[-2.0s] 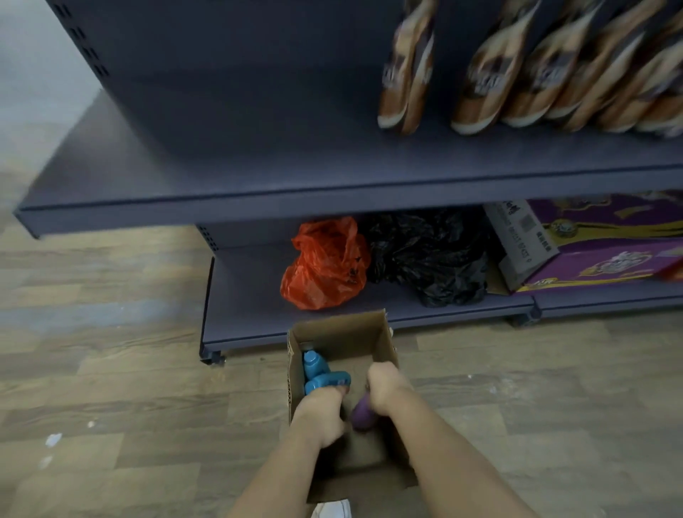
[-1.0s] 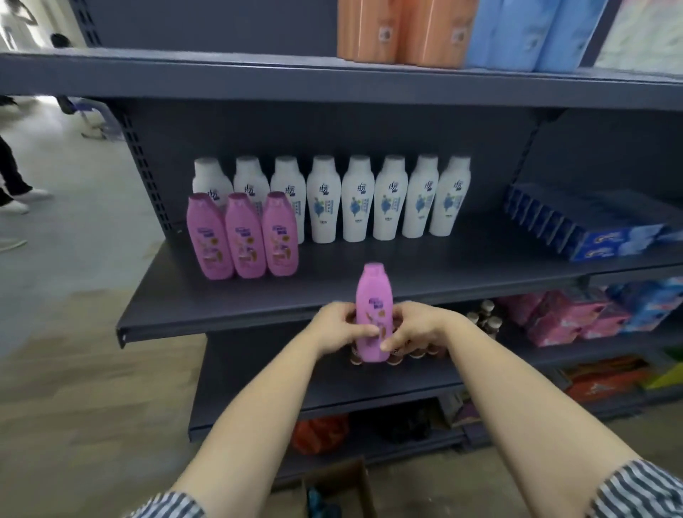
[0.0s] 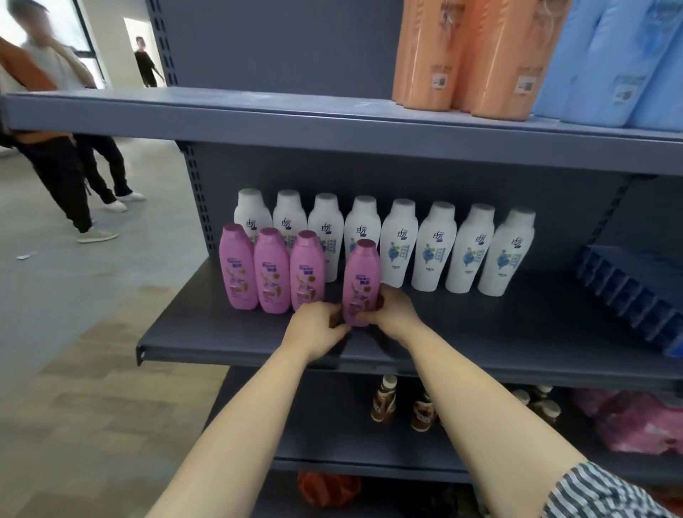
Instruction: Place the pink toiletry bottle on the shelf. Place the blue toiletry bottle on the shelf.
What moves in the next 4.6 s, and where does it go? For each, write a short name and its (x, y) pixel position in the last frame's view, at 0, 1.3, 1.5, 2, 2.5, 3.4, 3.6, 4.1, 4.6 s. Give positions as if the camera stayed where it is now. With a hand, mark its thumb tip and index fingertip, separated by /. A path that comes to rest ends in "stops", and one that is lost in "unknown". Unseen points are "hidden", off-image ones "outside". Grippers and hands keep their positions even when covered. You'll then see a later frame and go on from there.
pink toiletry bottle: (361, 283) (343, 276) stops
left hand: (350, 327)/(348, 320) (327, 335)/(331, 313) (328, 336)/(331, 314) (344, 364)/(340, 323) (362, 499)/(365, 430) outside outside outside outside
right hand: (351, 323)/(359, 299) (332, 311)/(341, 294) (330, 311)/(342, 297) (360, 346)/(374, 321) (393, 510)/(402, 458) outside outside outside outside

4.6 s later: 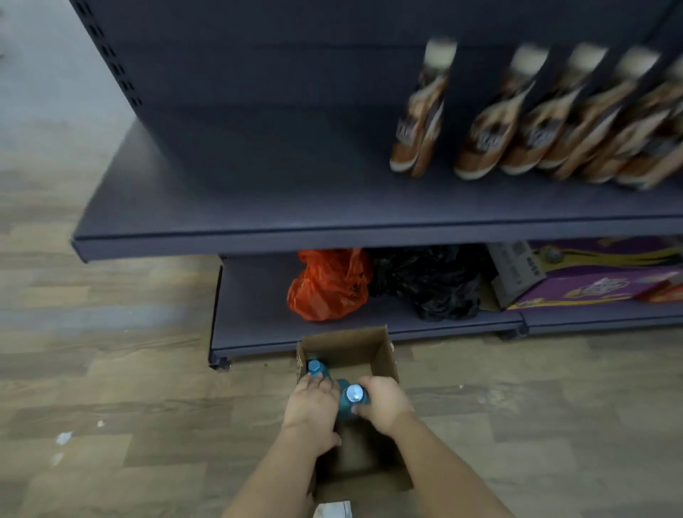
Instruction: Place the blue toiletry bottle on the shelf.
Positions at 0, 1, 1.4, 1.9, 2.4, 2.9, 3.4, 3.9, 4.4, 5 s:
blue toiletry bottle: (353, 399) hidden hidden hidden hidden hidden outside outside hidden hidden

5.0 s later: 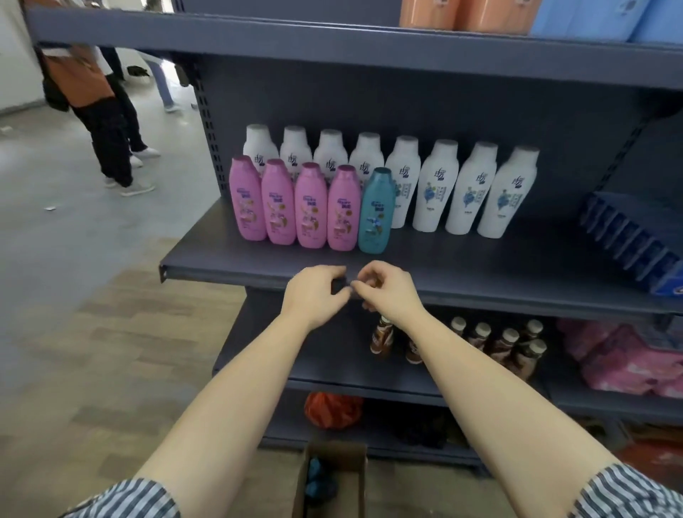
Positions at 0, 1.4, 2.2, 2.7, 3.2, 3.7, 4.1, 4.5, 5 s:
blue toiletry bottle: (320, 489) (320, 489) (315, 488) (313, 490) (323, 473) (350, 404) (368, 371) (386, 325) (431, 250)
left hand: (350, 286)/(345, 263) (319, 502)/(304, 486) (328, 508)/(312, 500) (325, 510)/(304, 495) (330, 505)/(311, 488) (353, 432)/(342, 416) (379, 379)/(355, 366) (389, 338)/(394, 322) (422, 261)/(418, 249)
right hand: (355, 286)/(360, 283) (333, 492)/(330, 461) (324, 501)/(319, 476) (319, 496)/(314, 486) (329, 473)/(323, 461) (351, 404)/(350, 385) (354, 355)/(366, 350) (394, 348)/(379, 319) (418, 277)/(430, 243)

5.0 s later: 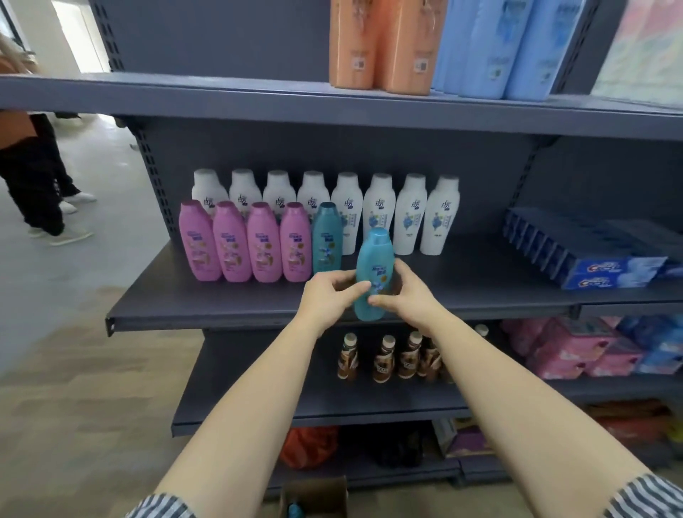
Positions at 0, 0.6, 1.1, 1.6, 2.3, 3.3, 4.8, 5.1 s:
blue toiletry bottle: (375, 274) (374, 247) (361, 242) stops
blue toiletry bottle: (295, 511) (295, 511) (295, 511) (295, 511) (295, 511) (295, 511) outside outside
left hand: (370, 284)/(366, 273) (365, 294)/(353, 265) (358, 294)/(348, 271) (352, 294)/(346, 269) (350, 299)/(344, 272) (327, 493)/(301, 456) outside outside
right hand: (369, 299)/(376, 267) (367, 275)/(380, 254) (359, 271)/(365, 256) (357, 269)/(363, 258) (363, 276)/(378, 266) (355, 473)/(352, 439) outside/(300, 510) outside

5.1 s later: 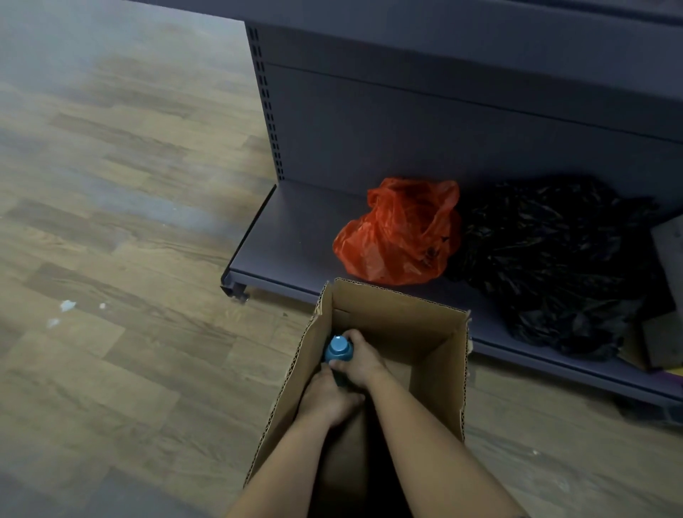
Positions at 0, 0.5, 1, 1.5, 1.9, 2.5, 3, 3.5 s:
blue toiletry bottle: (339, 357) (364, 344) hidden hidden hidden hidden hidden hidden
left hand: (363, 396)/(326, 363) (378, 396)/(333, 349) unknown
right hand: (331, 366)/(341, 343) (363, 341)/(370, 320) unknown

